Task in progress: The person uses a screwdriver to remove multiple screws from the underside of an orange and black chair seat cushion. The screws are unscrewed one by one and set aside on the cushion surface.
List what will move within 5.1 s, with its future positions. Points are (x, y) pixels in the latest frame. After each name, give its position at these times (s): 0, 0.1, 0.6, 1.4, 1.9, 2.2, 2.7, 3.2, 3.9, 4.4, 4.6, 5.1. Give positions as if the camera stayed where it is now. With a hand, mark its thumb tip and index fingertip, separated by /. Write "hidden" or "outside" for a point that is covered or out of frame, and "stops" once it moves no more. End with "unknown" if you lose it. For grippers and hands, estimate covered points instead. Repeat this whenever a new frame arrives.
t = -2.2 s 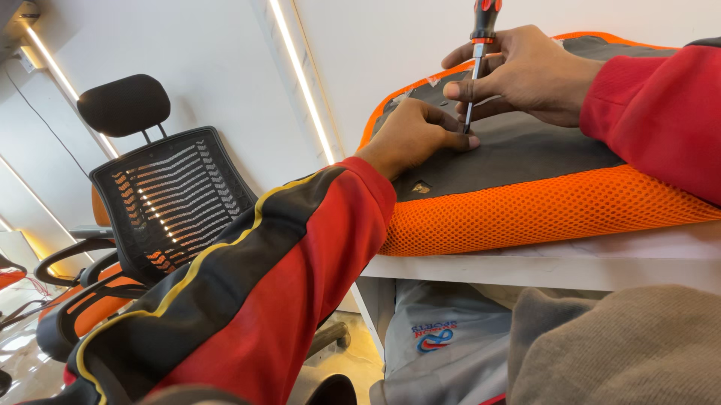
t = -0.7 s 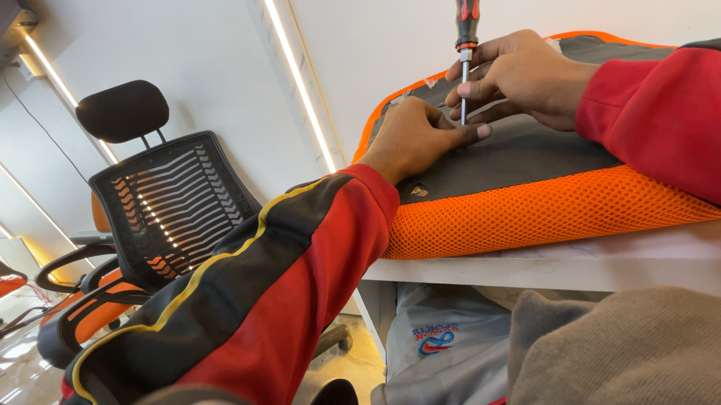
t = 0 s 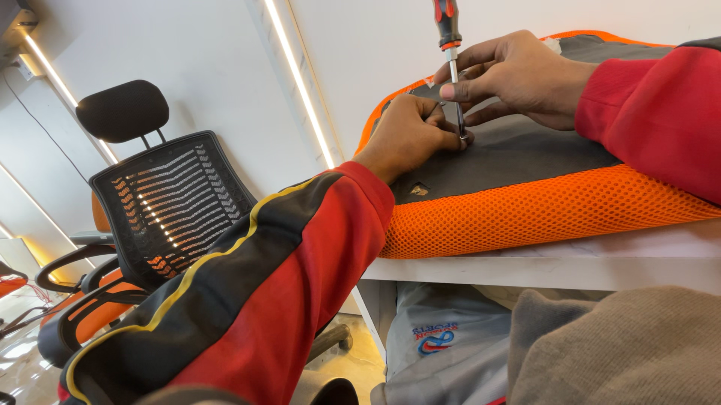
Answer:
left hand: (461, 141)/(425, 135) (464, 139)/(429, 131) (467, 147)/(444, 128) (460, 145)/(448, 104) (462, 144)/(454, 109) (462, 144)/(459, 112) (463, 144)/(466, 122) (464, 145)/(466, 127) (463, 145)/(467, 129) (466, 146)/(466, 118) (463, 147)/(460, 118) (469, 146)/(457, 118)
right hand: (448, 92)/(441, 82) (450, 93)/(450, 81) (457, 92)/(452, 88) (451, 97)/(444, 91) (454, 87)/(444, 79) (455, 92)/(448, 82) (462, 81)/(441, 74) (453, 73)/(437, 75) (454, 83)/(439, 80) stops

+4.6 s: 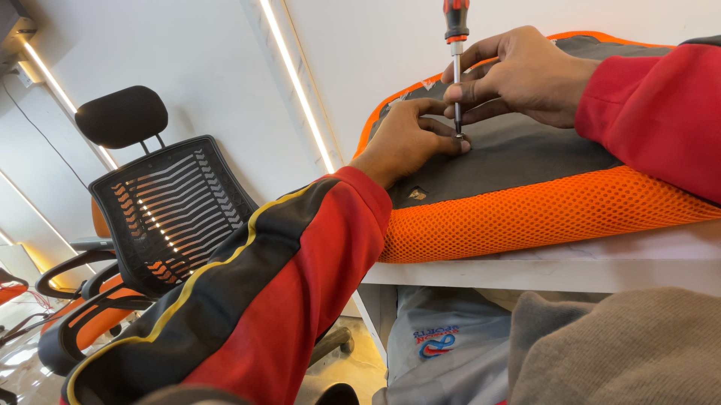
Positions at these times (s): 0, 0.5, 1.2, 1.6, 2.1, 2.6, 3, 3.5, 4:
red and black screwdriver: (456, 47) (444, 50) (438, 53) (451, 50) (445, 49) (451, 47) (453, 47) (460, 43) (453, 46)
left hand: (461, 149)/(458, 120) (467, 148)/(455, 120) (461, 148)/(458, 123) (466, 151)/(451, 124) (467, 146)/(459, 121) (460, 145)/(465, 117) (470, 147)/(459, 124) (460, 141)/(445, 92) (469, 144)/(459, 123)

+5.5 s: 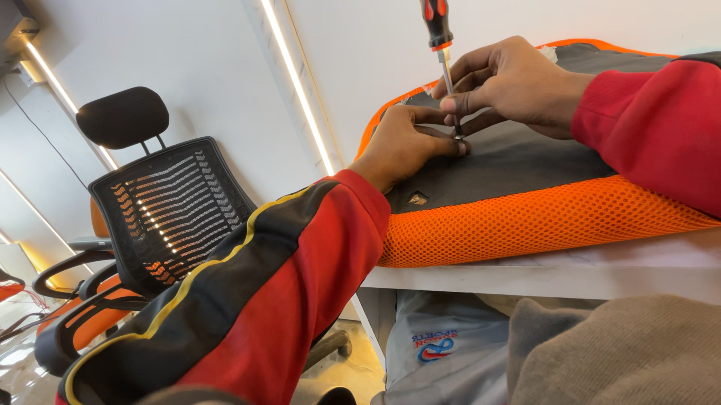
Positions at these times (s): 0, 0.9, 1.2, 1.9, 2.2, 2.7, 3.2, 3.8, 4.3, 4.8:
red and black screwdriver: (443, 54) (452, 46) (456, 45) (456, 48) (454, 48) (444, 51) (455, 44) (477, 38) (473, 41) (471, 41)
left hand: (461, 152)/(458, 129) (454, 151)/(455, 124) (453, 152)/(456, 125) (456, 151)/(460, 128) (456, 149)/(462, 130) (459, 149)/(460, 133) (468, 154)/(459, 133) (467, 148)/(462, 122) (462, 152)/(459, 118) (459, 150)/(466, 108)
right hand: (446, 103)/(438, 96) (452, 93)/(451, 89) (452, 92)/(454, 88) (456, 93)/(443, 89) (443, 94)/(439, 92) (446, 83)/(437, 91) (457, 78)/(449, 77) (473, 75)/(466, 72) (467, 77)/(462, 76) (465, 77)/(461, 76)

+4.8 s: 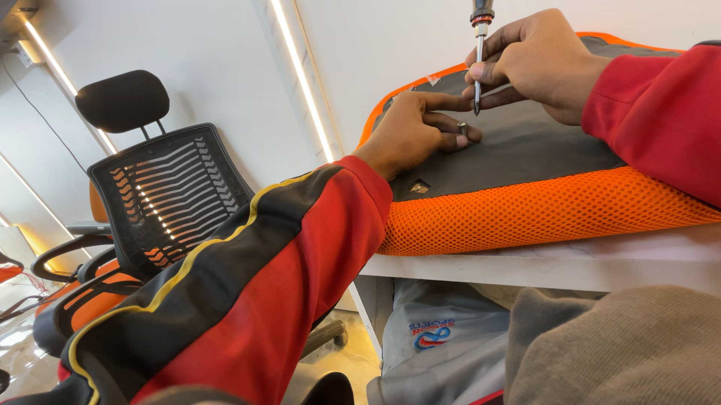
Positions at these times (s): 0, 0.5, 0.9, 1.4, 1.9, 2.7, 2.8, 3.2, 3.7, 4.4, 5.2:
red and black screwdriver: (481, 29) (482, 31) (470, 61) (465, 68) (463, 69) (474, 70) (465, 72) (464, 72) (443, 73) (454, 71) (506, 65)
small metal screw: (463, 129) (447, 117) (435, 118) (434, 121) (434, 121) (419, 120) (419, 121) (420, 120) (423, 122) (423, 124) (431, 126)
left hand: (465, 141)/(473, 99) (464, 110)/(454, 100) (432, 105)/(439, 103) (434, 109)/(442, 106) (433, 110)/(443, 106) (414, 106)/(415, 104) (415, 105)/(414, 103) (417, 105)/(414, 103) (423, 105)/(422, 107) (422, 111)/(415, 102) (430, 115)/(419, 101)
right hand: (474, 67)/(469, 66) (475, 70)/(471, 71) (469, 97)/(464, 96) (462, 110)/(464, 109) (464, 108)/(461, 107) (464, 104)/(449, 107) (462, 103)/(458, 109) (467, 108)/(457, 105) (454, 108)/(437, 100) (463, 101)/(448, 99) (452, 93)/(464, 100)

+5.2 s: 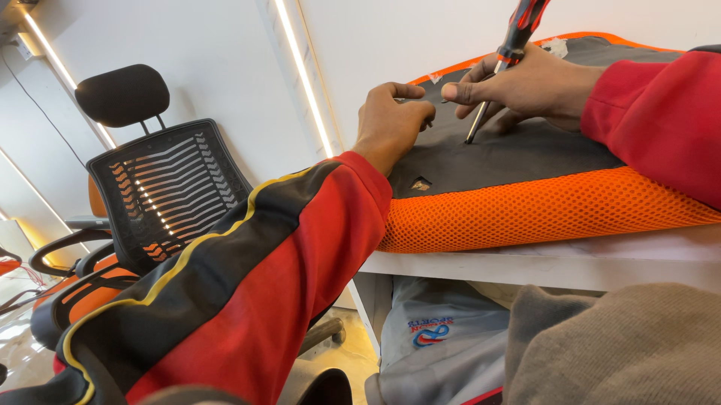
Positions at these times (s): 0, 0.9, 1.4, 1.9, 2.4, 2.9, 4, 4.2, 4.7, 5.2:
red and black screwdriver: (505, 63) (465, 65) (462, 66) (466, 64) (447, 71) (455, 66) (465, 64) (484, 61) stops
left hand: (428, 113)/(417, 99) (431, 113)/(422, 101) (433, 112)/(423, 101) (422, 113)/(398, 88) (425, 112)/(406, 91) (429, 114)/(415, 95) (429, 115)/(398, 85) (427, 117)/(398, 87) stops
right hand: (451, 91)/(462, 99) (468, 95)/(456, 90) (466, 92)/(445, 98) (467, 102)/(453, 100) (459, 95)/(445, 89) (465, 102)/(452, 96) (466, 98)/(458, 98) (451, 82)/(450, 83) (475, 92)/(454, 90) (456, 101)/(457, 104)

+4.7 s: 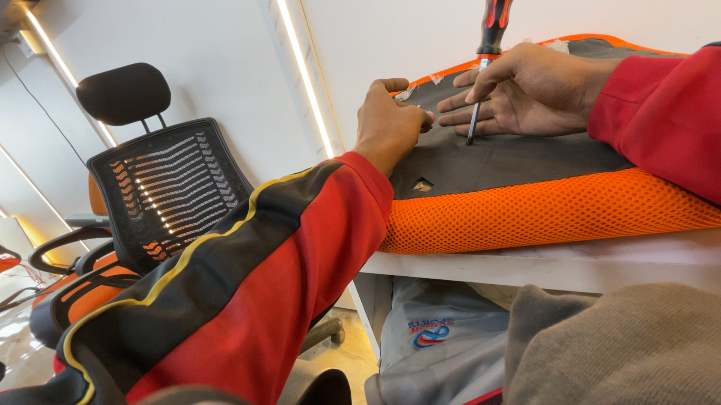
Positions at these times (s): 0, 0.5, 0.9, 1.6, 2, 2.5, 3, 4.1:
red and black screwdriver: (487, 61) (485, 62) (459, 67) (457, 65) (473, 60) (511, 59) (568, 20) outside
small metal screw: (425, 116) (423, 116) (418, 115) (419, 116) (420, 116) (421, 115) (464, 121) outside
left hand: (429, 117)/(400, 90) (426, 118)/(400, 89) (411, 119)/(398, 88) (416, 120)/(407, 92) (418, 121)/(411, 93) (419, 116)/(413, 93) (463, 130)/(467, 97) outside
right hand: (477, 91)/(456, 89) (457, 100)/(459, 102) (460, 91)/(434, 94) (466, 96)/(446, 93) (460, 100)/(474, 97) (463, 90)/(454, 91) (520, 28)/(516, 41) outside

